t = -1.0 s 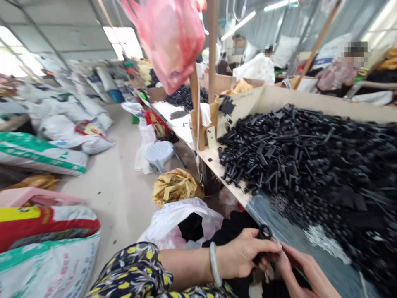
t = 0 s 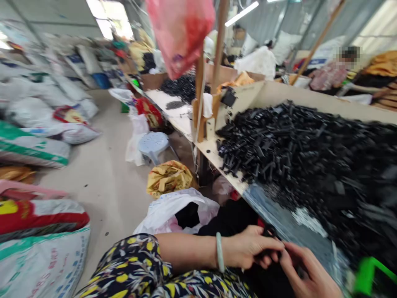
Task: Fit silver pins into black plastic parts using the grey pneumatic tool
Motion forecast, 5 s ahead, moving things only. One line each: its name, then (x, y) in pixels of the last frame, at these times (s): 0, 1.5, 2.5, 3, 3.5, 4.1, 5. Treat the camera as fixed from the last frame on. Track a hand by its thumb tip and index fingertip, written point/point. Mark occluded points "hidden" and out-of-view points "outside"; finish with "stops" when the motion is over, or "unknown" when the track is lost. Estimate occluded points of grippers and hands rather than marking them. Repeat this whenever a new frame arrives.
black plastic lever with a ring end: (269, 240) (279, 228) (278, 227) (276, 229) (276, 228) (276, 226) (275, 224)
left hand: (291, 251)/(279, 251) (291, 226)/(287, 234) (289, 222)/(287, 233) (287, 222)/(287, 231) (287, 220)/(288, 231) (287, 217)/(286, 230) (285, 217)/(286, 231)
right hand: (280, 256)/(281, 249) (284, 236)/(281, 231) (284, 237)/(282, 230) (286, 238)/(282, 229) (285, 239)/(282, 229) (285, 239)/(280, 228) (283, 234)/(281, 228)

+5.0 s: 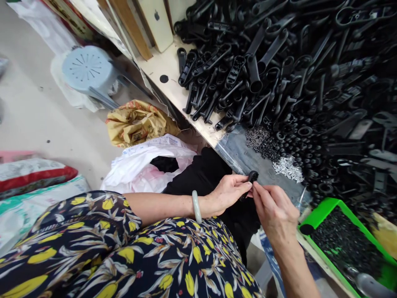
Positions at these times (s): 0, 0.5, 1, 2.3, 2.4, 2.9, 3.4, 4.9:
black plastic lever with a ring end: (249, 183) (250, 183) (250, 186) (259, 168) (262, 171) (256, 162) (252, 159) (268, 181)
flat black plastic cover strip: hidden hidden hidden hidden hidden hidden (385, 161) (266, 203)
left hand: (264, 183)/(260, 192) (262, 187)/(253, 193) (263, 193)/(251, 190) (275, 171)/(262, 163) (276, 171)/(264, 164) (270, 163)/(260, 157) (269, 157)/(257, 155) (284, 185)/(277, 184)
right hand: (255, 190)/(255, 184) (253, 186)/(254, 194) (250, 200)/(242, 186) (329, 152)/(328, 160) (325, 148)/(328, 158) (321, 151)/(340, 150) (382, 169)/(387, 158) (260, 200)/(265, 187)

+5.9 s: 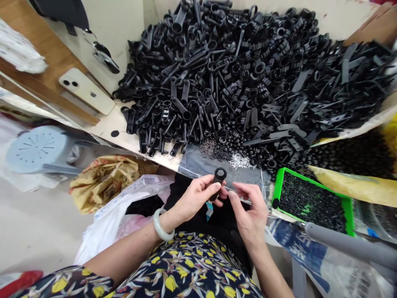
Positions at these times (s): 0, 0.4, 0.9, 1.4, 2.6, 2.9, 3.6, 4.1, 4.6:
black plastic lever with a ring end: (218, 182) (218, 187) (219, 188) (216, 190) (215, 189) (215, 190) (213, 187) (215, 186) (216, 190)
left hand: (224, 185)/(226, 186) (221, 193)/(224, 192) (222, 194)/(226, 190) (217, 196)/(221, 195) (215, 196)/(219, 194) (211, 196)/(222, 186) (218, 196)/(223, 182) (216, 197)/(224, 188) (219, 199)/(222, 198)
right hand: (228, 192)/(231, 185) (221, 190)/(219, 182) (222, 191)/(221, 185) (214, 193)/(209, 184) (211, 190)/(207, 181) (213, 187)/(207, 180) (210, 185)/(206, 171) (209, 187)/(203, 177) (207, 194)/(201, 180)

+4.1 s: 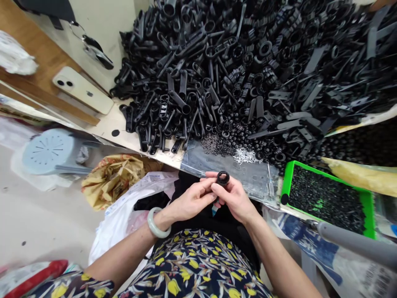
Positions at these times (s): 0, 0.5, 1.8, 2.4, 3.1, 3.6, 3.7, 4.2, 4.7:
black plastic lever with a ring end: (220, 184) (220, 188) (218, 196) (217, 190) (208, 181) (207, 187) (206, 188) (207, 184) (212, 187)
left hand: (221, 195)/(229, 185) (224, 197)/(227, 196) (218, 204)/(225, 195) (219, 199)/(223, 188) (214, 184)/(211, 176) (213, 191)/(211, 178) (214, 196)/(214, 180) (214, 190)/(215, 182) (208, 197)/(213, 183)
right hand: (213, 186)/(206, 174) (211, 193)/(205, 177) (210, 196)/(206, 180) (209, 192)/(206, 168) (213, 199)/(216, 171) (204, 197)/(214, 204) (203, 198)/(214, 207) (206, 193)/(212, 203) (227, 186)/(219, 188)

